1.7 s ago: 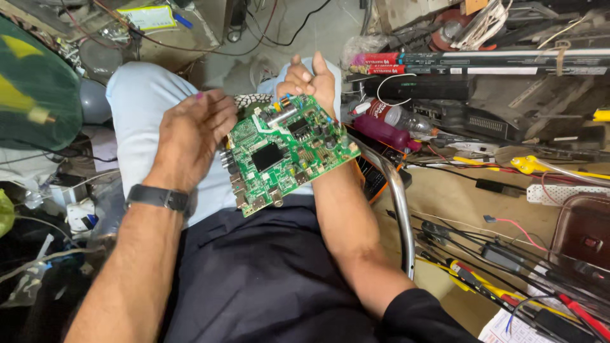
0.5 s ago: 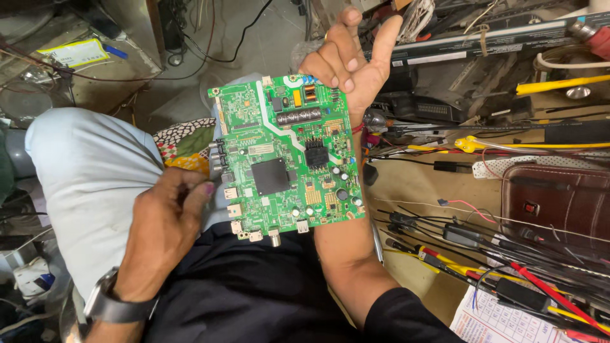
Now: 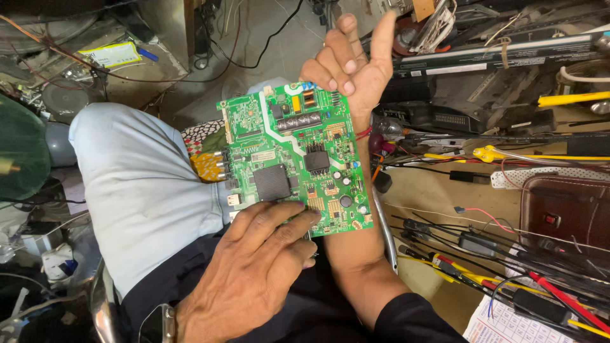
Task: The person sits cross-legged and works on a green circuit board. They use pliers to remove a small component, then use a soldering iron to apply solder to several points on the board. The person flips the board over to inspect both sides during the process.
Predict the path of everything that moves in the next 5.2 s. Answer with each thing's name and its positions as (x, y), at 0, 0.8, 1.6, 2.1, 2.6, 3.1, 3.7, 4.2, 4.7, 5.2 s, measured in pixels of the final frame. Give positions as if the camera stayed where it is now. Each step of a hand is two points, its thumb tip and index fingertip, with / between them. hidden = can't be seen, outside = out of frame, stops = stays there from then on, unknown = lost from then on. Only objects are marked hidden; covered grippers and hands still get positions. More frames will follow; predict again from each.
green circuit board: (297, 160) (215, 178) (222, 183) (224, 184) (225, 184) (222, 187) (220, 182) (221, 185) (173, 167) (170, 199)
small dark capacitor: hidden (133, 177) (132, 170) (143, 169) (149, 167) (154, 169) (158, 175) (135, 168) (150, 185) (166, 202)
left hand: (305, 261)/(305, 244) (127, 186)/(137, 173) (120, 174)/(143, 170) (135, 173)/(155, 168) (142, 171)/(160, 169) (148, 171)/(163, 170) (149, 185)/(157, 177) (126, 173)/(142, 171) (220, 227)/(209, 219) (198, 226)/(186, 217)
right hand: (386, 22)/(349, 41) (256, 76)/(257, 77) (276, 95)/(275, 90) (270, 116)/(269, 107) (259, 139)/(267, 115) (246, 157)/(255, 127) (225, 217)/(226, 175) (221, 237)/(220, 200) (266, 186)/(232, 172) (266, 176)/(241, 175)

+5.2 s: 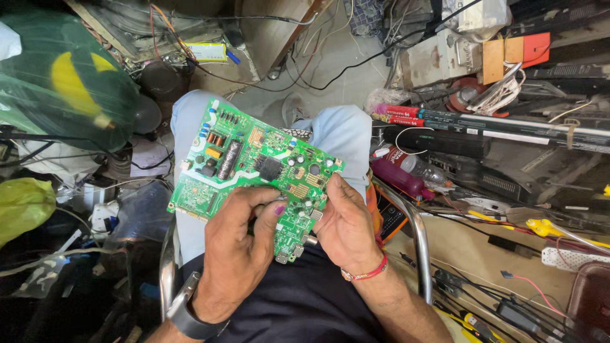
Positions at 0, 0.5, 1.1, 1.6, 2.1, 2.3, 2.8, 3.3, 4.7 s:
green circuit board: (257, 176) (247, 182) (269, 183) (258, 180) (261, 183) (263, 182) (261, 184) (262, 183) (258, 174)
small dark capacitor: (262, 177) (273, 195) (228, 180) (286, 205) (289, 203) (289, 205) (293, 208) (295, 209) hidden
left hand: (280, 204)/(274, 194) (268, 203)/(266, 188) (227, 187)/(224, 170) (281, 211)/(283, 196) (284, 211)/(286, 196) (283, 210)/(287, 196) (281, 213)/(287, 199) (289, 215)/(290, 201) (312, 234)/(282, 178)
right hand: (338, 179)/(315, 172) (334, 179)/(307, 174) (334, 176)/(305, 170) (332, 191)/(304, 185) (332, 193)/(302, 189) (333, 193)/(304, 189) (331, 199)/(302, 191) (331, 201)/(303, 202) (335, 187)/(293, 178)

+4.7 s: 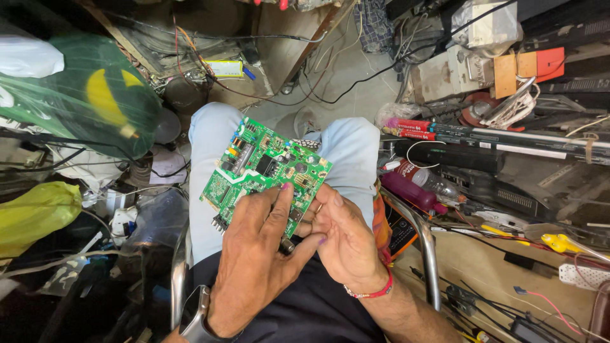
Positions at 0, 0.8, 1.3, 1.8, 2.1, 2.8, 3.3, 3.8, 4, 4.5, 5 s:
green circuit board: (267, 181) (269, 183) (208, 184) (200, 170) (206, 162) (201, 166) (202, 165) (209, 167) (240, 144) (264, 176) (265, 180)
soldering iron with grey handle: hidden outside outside (474, 94) (319, 202) (254, 227) (248, 229) (275, 223) (329, 208) (360, 207) (367, 205)
left hand: (318, 240)/(290, 185) (265, 223)/(259, 177) (192, 175)/(208, 148) (167, 156)/(188, 135) (178, 154)/(194, 131) (176, 157)/(193, 132) (177, 157)/(192, 131) (193, 163)/(201, 133) (240, 181)/(231, 144) (287, 193)/(289, 166) (283, 174)/(287, 160)
right hand: (341, 195)/(300, 185) (364, 186)/(297, 174) outside (519, 121)/(485, 115) (373, 220)/(356, 186) (314, 240)/(310, 204) (311, 242)/(307, 205) (334, 239)/(328, 203) (382, 219)/(365, 191) (404, 208)/(387, 207) (405, 204)/(389, 193)

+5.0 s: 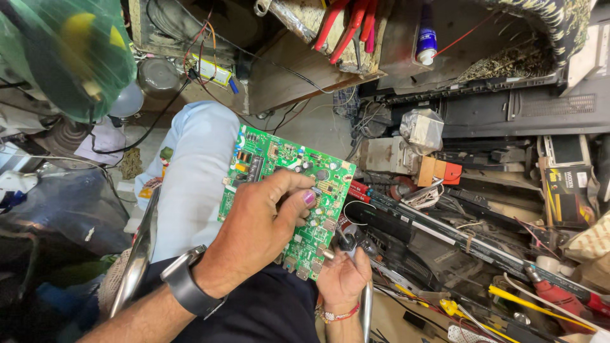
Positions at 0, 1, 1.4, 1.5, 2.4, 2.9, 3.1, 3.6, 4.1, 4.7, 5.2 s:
green circuit board: (288, 195) (286, 193) (284, 191) (284, 191) (272, 188) (270, 188) (270, 185) (276, 188) (277, 187) (274, 185) (271, 183)
soldering iron with grey handle: (347, 241) (345, 239) (346, 236) (346, 235) (345, 230) (345, 228) (346, 226) (350, 227) (351, 226) (346, 224) (345, 222)
small dark capacitor: (315, 191) (317, 190) (316, 188) (314, 185) (298, 172) (291, 169) (295, 171) (299, 173) (302, 172) (294, 165) (291, 166)
left hand: (309, 196)/(311, 185) (310, 195)/(313, 181) (306, 195)/(311, 183) (305, 193)/(311, 178) (289, 178)/(295, 163) (287, 176)/(291, 162) (287, 177)/(292, 162) (292, 177)/(297, 163) (295, 179)/(299, 166) (289, 176)/(295, 157) (283, 175)/(288, 156)
right hand: (361, 249)/(350, 237) (359, 245)/(347, 235) (363, 247)/(350, 233) (365, 247)/(351, 234) (367, 246)/(352, 223) (368, 244)/(353, 226) (368, 242)/(354, 224) (370, 240)/(355, 228) (371, 239)/(355, 229) (369, 239)/(352, 224) (368, 237)/(351, 218)

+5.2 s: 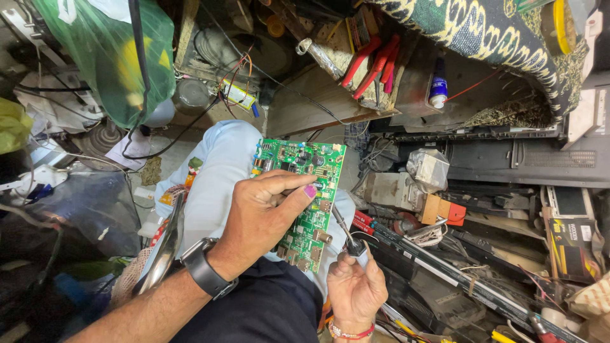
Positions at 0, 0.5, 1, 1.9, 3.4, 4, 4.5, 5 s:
green circuit board: (297, 200) (252, 192) (229, 192) (247, 190) (317, 248) (318, 245) (324, 245) (325, 254)
soldering iron with grey handle: (355, 247) (323, 240) (303, 239) (340, 230) (375, 201) (374, 199) stops
small dark capacitor: (316, 187) (245, 165) (220, 164) hidden (340, 268) (343, 272) (340, 269) (352, 269)
left hand: (309, 194)/(314, 178) (236, 172)/(244, 158) (210, 171)/(218, 156) (233, 196)/(235, 157) (334, 272)/(337, 263) (338, 275)/(343, 267) (334, 269)/(341, 261) (348, 266)/(353, 259)
right hand: (375, 264)/(360, 244) (349, 270)/(341, 240) (328, 266)/(319, 238) (370, 256)/(355, 229) (373, 246)/(385, 209) (371, 245)/(384, 208) (370, 246)/(382, 207) (374, 247)/(377, 207)

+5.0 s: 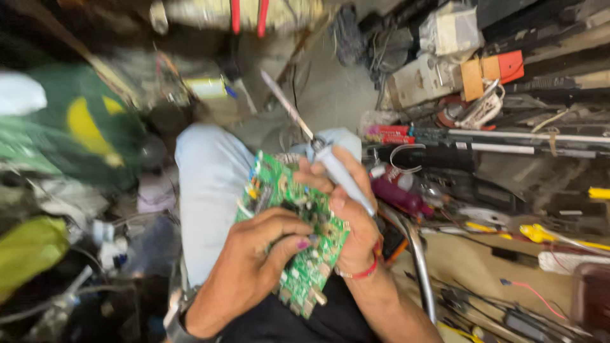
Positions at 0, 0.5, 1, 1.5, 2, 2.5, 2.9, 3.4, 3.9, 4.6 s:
green circuit board: (291, 229) (290, 208) (266, 179) (309, 224) (290, 229) stops
soldering iron with grey handle: (318, 146) (305, 141) (283, 152) (329, 143) (327, 164) (329, 166) stops
small dark capacitor: (313, 238) hidden hidden hidden (152, 138) (199, 143) (198, 144) (201, 142) (202, 146) (188, 148)
left hand: (308, 238)/(310, 227) outside outside outside (140, 142)/(145, 127) (186, 148)/(202, 136) (182, 149)/(203, 142) (184, 150)/(201, 142) (184, 154)/(201, 146) (166, 157)/(189, 153)
right hand: (340, 199)/(334, 150) (332, 195)/(316, 146) (306, 186)/(298, 151) (357, 189)/(337, 150) (371, 175)/(333, 166) (372, 176)/(335, 165) (371, 178)/(333, 164) (372, 178)/(336, 163) stops

